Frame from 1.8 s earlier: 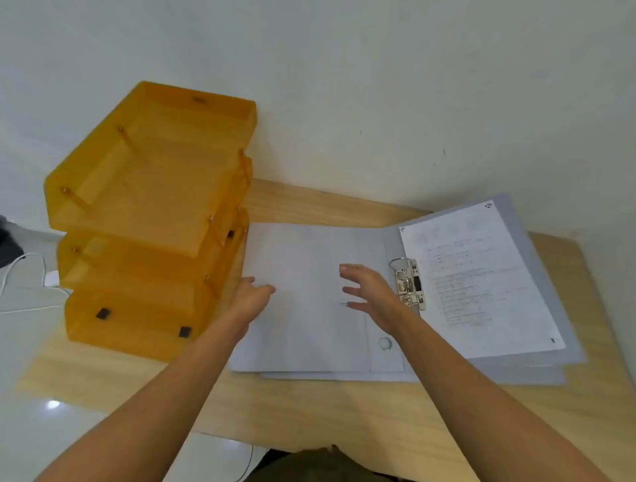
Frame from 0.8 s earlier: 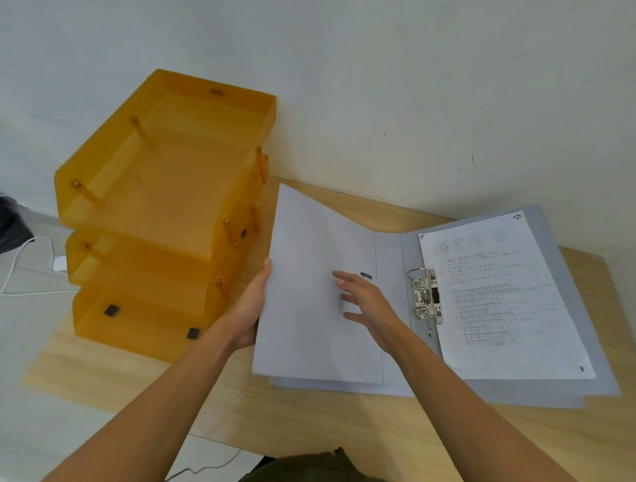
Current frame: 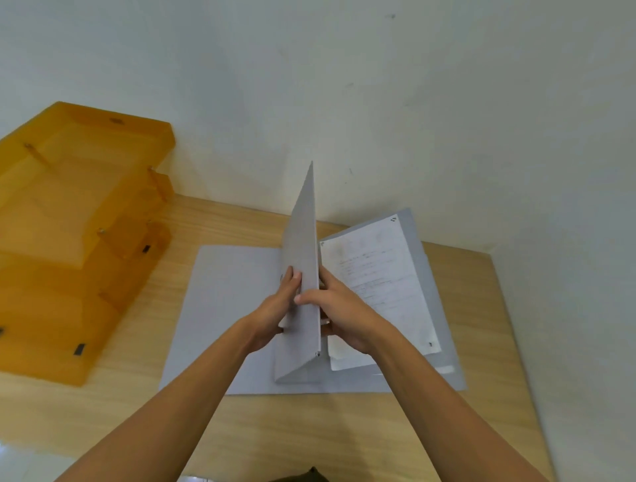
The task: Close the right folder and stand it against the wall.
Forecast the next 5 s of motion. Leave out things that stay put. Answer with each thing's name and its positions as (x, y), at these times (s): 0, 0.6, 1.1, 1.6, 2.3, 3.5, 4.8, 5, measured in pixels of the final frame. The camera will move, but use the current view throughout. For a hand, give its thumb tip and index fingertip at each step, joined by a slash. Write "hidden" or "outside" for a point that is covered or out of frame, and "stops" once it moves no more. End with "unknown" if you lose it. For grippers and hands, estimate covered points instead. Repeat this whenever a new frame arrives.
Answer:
grey lever-arch folder with handwritten pages: (343, 288) (291, 300) (296, 308) (300, 309) (295, 292) (512, 248) (527, 265) (529, 266)
left hand: (300, 267)/(298, 267) (239, 303)/(217, 308) (256, 318)/(248, 323) (263, 322)/(249, 323) (240, 284)/(257, 293) (515, 315)/(504, 245) (552, 331)/(519, 277) (555, 331)/(524, 277)
right hand: (295, 297)/(293, 260) (325, 309)/(318, 283) (350, 323)/(365, 301) (354, 331)/(377, 299) (357, 288)/(355, 306) (476, 310)/(486, 282) (538, 334)/(553, 330) (541, 352)/(554, 338)

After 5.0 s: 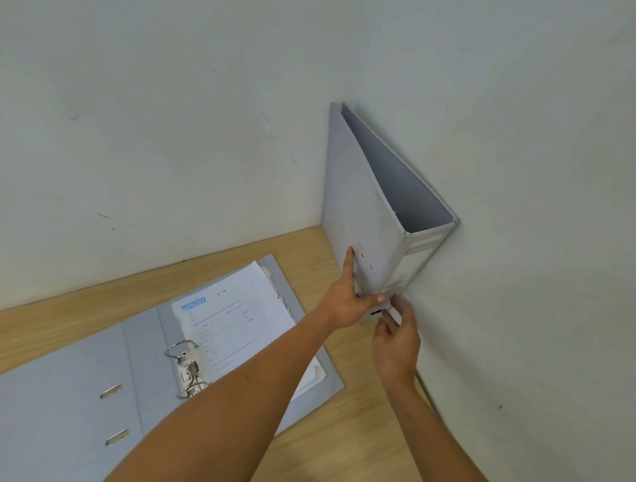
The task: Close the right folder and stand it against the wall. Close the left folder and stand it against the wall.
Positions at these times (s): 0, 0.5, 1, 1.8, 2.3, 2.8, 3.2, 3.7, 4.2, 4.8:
grey lever-arch folder with printed forms: (157, 380) (157, 380) (157, 380) (157, 380) (156, 408) (139, 408) (189, 378) (202, 361) (242, 356) (240, 363)
left hand: (385, 297)/(347, 248) (370, 306)/(356, 261) (296, 329)/(288, 291) outside outside outside (48, 397)/(83, 362) (122, 403)/(116, 393) (180, 410)/(176, 403) (159, 380)/(182, 395)
right hand: (384, 321)/(393, 298) (381, 325)/(389, 297) (316, 343)/(320, 309) outside/(81, 443) outside/(41, 458) outside outside/(13, 397) (178, 408)/(170, 388) (283, 388)/(302, 343) (282, 394)/(300, 348)

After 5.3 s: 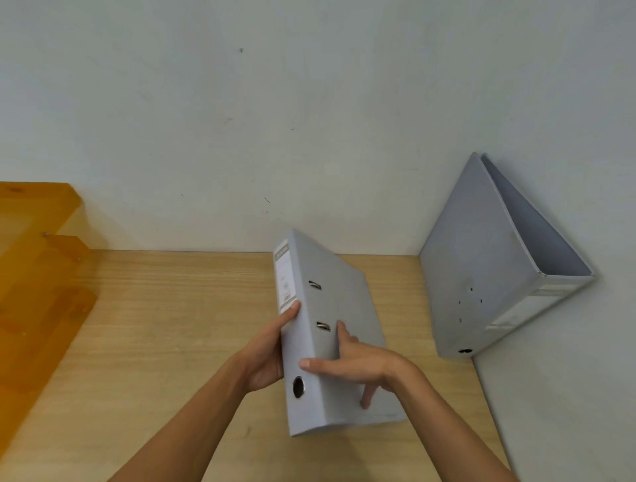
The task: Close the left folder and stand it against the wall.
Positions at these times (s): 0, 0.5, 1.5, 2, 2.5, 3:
grey lever-arch folder with printed forms: (333, 338) (345, 291) (404, 285) (442, 272) (446, 260) (445, 260)
left hand: (303, 306)/(317, 316) (358, 304)/(364, 295) (396, 374)/(388, 321) (436, 346)/(415, 281) (439, 333)/(419, 273) (426, 331)/(417, 276)
right hand: (301, 361)/(343, 317) (352, 368)/(369, 272) (425, 363)/(432, 320) (469, 334)/(476, 331) (471, 320)/(480, 323) (471, 320)/(478, 322)

